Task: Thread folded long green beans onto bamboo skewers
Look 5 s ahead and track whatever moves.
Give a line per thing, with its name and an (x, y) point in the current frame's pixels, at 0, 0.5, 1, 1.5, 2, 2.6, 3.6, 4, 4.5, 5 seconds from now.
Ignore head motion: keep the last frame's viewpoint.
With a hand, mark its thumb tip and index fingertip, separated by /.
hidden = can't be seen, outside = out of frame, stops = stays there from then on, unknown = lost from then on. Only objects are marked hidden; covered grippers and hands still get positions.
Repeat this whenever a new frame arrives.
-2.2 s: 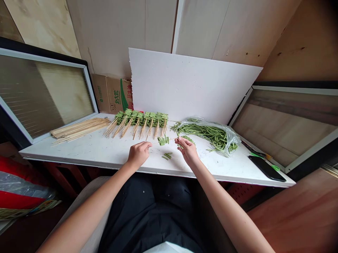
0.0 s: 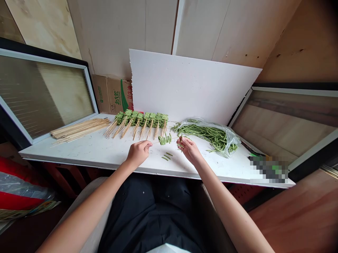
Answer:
short green bean piece: (180, 141) (179, 140) (180, 139) (179, 140) (173, 142) hidden hidden hidden hidden hidden
short green bean piece: (169, 154) (169, 154) (169, 154) (169, 154) (169, 154) (169, 154) (180, 139) stops
right hand: (183, 138)/(180, 140) (182, 138)/(179, 139) (182, 139)/(178, 140) (181, 140)/(177, 141) (177, 142)/(174, 143) (174, 145)/(171, 143) (183, 139)/(180, 139) (183, 139)/(180, 139) stops

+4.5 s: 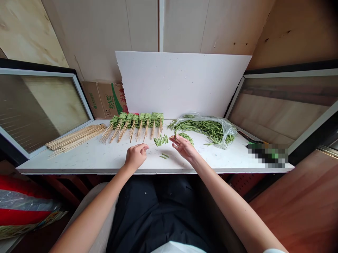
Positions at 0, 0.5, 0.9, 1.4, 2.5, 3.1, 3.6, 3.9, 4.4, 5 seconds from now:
short green bean piece: (175, 136) (174, 137) (173, 137) (171, 140) (170, 142) hidden hidden hidden hidden hidden
short green bean piece: (165, 155) (165, 155) (165, 155) (165, 155) (165, 155) (165, 155) (167, 149) (176, 140) stops
right hand: (177, 136)/(174, 137) (175, 136)/(173, 137) (174, 137)/(172, 138) (173, 138)/(170, 140) (170, 141)/(170, 142) (165, 151)/(166, 153) (165, 149)/(169, 151) (175, 138)/(175, 141) stops

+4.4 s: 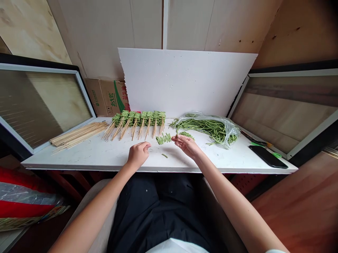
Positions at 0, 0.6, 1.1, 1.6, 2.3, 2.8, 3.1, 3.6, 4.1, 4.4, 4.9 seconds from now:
short green bean piece: (165, 155) (165, 155) (165, 155) (165, 155) (169, 146) (177, 136) (176, 136) stops
right hand: (178, 135)/(176, 136) (179, 136)/(176, 137) (176, 138)/(175, 139) (173, 140)/(173, 141) (168, 146)/(169, 148) (179, 135)/(177, 136) (178, 135)/(176, 136) (178, 135)/(176, 136) (178, 136)/(176, 137) (177, 136)/(176, 137) (176, 137)/(174, 138)

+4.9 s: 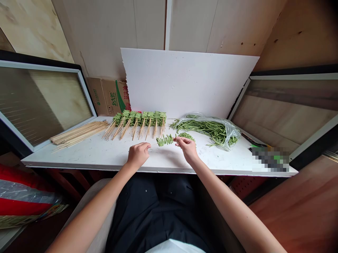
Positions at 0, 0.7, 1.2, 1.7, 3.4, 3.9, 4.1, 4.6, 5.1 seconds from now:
bamboo skewer with green bean pieces: (164, 141) (164, 139) (159, 139) (157, 140) (144, 153) stops
left hand: (144, 148)/(150, 148) (145, 146)/(150, 146) (143, 146)/(147, 146) (141, 147)/(145, 146) (130, 152)/(131, 154) (139, 155)/(141, 152) (141, 158)/(143, 153) (140, 159)/(143, 155) (138, 158)/(141, 155)
right hand: (176, 138)/(175, 139) (174, 140)/(173, 139) (195, 133)/(193, 132) (194, 135)/(190, 132) (218, 129)/(213, 128) (218, 126)/(216, 128) (218, 125)/(216, 128) (216, 124)/(216, 127) (215, 125)/(215, 126)

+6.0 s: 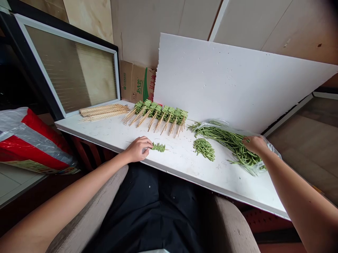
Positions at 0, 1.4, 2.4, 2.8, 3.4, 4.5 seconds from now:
bamboo skewer with green bean pieces: (158, 148) (162, 149) (162, 148) (164, 148) (164, 149) (168, 144)
right hand: (243, 141)/(243, 141) (157, 145)/(157, 143) (197, 130)/(199, 130) unknown

